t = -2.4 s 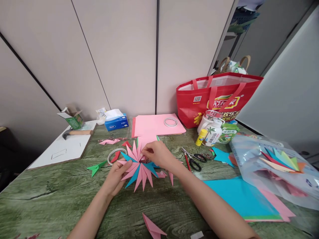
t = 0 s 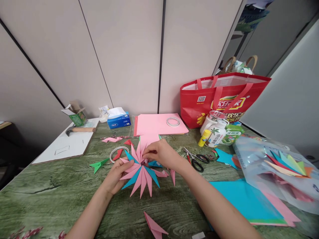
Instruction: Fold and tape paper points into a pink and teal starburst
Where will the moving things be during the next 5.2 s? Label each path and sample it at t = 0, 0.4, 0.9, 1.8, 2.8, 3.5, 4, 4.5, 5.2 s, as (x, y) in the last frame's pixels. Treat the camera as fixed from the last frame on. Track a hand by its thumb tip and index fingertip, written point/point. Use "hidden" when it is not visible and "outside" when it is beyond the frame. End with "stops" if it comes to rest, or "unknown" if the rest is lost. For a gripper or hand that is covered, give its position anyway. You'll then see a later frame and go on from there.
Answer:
pink and teal paper starburst: (141, 169) (141, 168) (141, 168) (141, 168) (140, 169) (139, 169) (140, 168) (141, 168) (137, 160)
left hand: (135, 162)/(128, 167) (135, 162)/(128, 167) (135, 163)/(131, 165) (135, 162)/(129, 167) (135, 162)/(132, 166) (134, 163)/(131, 163) (133, 162)/(130, 165) (134, 162)/(130, 167) (129, 158)/(128, 161)

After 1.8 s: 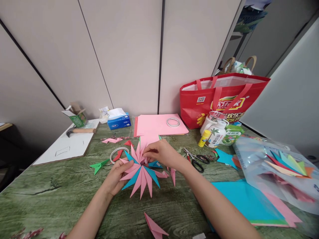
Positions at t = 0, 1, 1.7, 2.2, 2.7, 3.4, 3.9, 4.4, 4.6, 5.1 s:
pink and teal paper starburst: (141, 169) (140, 169) (139, 170) (140, 169) (141, 168) (138, 160) (138, 161) (140, 163) (142, 162) (141, 174)
left hand: (135, 163)/(130, 168) (135, 163)/(132, 166) (134, 164)/(132, 164) (133, 162)/(130, 166) (135, 163)/(130, 167) (130, 158)/(128, 162) (132, 159)/(129, 163) (135, 161)/(132, 165) (133, 161)/(133, 163) (138, 169)/(137, 172)

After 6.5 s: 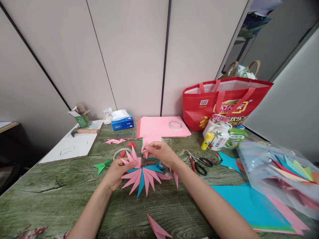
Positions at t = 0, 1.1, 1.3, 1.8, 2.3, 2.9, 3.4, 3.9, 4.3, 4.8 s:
pink and teal paper starburst: (142, 172) (142, 183) (143, 184) (140, 189) (137, 182) (144, 181) (147, 178) stops
teal folded paper point: (160, 166) (155, 167) (155, 164) (150, 167) (150, 167) (148, 156) (145, 157) (143, 159) (141, 159) (141, 160)
red folded paper point: (132, 144) (132, 144) (132, 144) (130, 145) (132, 149) (136, 154) stops
left hand: (138, 163)/(135, 169) (140, 173)/(142, 174) (140, 173)/(141, 175) (136, 178)/(142, 176) (134, 171)/(137, 172) (141, 171)/(143, 170) (143, 169)/(142, 173) (143, 168)/(143, 172) stops
right hand: (147, 150)/(146, 150) (163, 171)/(156, 163) (162, 169)/(157, 162) (137, 149)/(132, 147) (140, 148)/(138, 148) (153, 161)/(154, 158) (144, 163)/(149, 162) (147, 166)/(149, 161) (146, 168)/(148, 162) (145, 169)/(147, 164)

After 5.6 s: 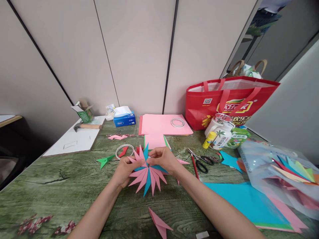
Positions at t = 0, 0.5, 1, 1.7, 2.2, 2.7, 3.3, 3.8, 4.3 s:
left hand: (145, 162)/(144, 164) (146, 162)/(143, 166) (147, 161)/(146, 163) (145, 161)/(142, 167) (147, 163)/(144, 168) (146, 162)/(142, 167) (146, 162)/(141, 169) stops
right hand: (146, 162)/(149, 157) (146, 161)/(148, 157) (145, 163)/(148, 155) (149, 159)/(145, 160) (149, 161)/(148, 162) (149, 162)/(148, 162) (149, 163)/(151, 165) (150, 162)/(150, 162) (152, 165)/(151, 164)

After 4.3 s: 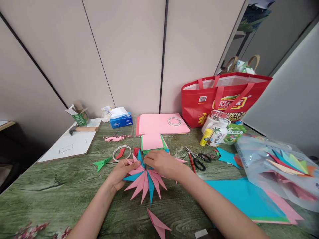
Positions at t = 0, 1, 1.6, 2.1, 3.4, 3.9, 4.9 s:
pink folded paper point: hidden hidden hidden (167, 167) (150, 154) (146, 157) (143, 157)
small white tape backing strip: hidden hidden (146, 161) (153, 159) hidden hidden hidden
right hand: (148, 166)/(148, 165) (148, 170)/(148, 170) (150, 157)/(150, 162) (157, 153)/(156, 157) (152, 161)/(152, 159) (149, 163)/(148, 159) (145, 164)/(147, 160)

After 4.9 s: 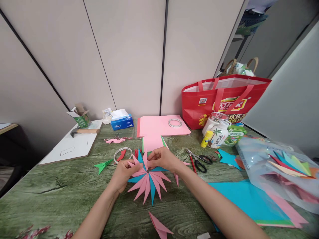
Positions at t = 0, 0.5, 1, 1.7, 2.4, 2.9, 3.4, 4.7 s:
right hand: (147, 166)/(148, 162) (145, 165)/(147, 162) (144, 167)/(146, 165) (147, 175)/(149, 167) (148, 164)/(146, 166) (148, 167)/(150, 168) (149, 164)/(149, 165) (156, 166)/(155, 170)

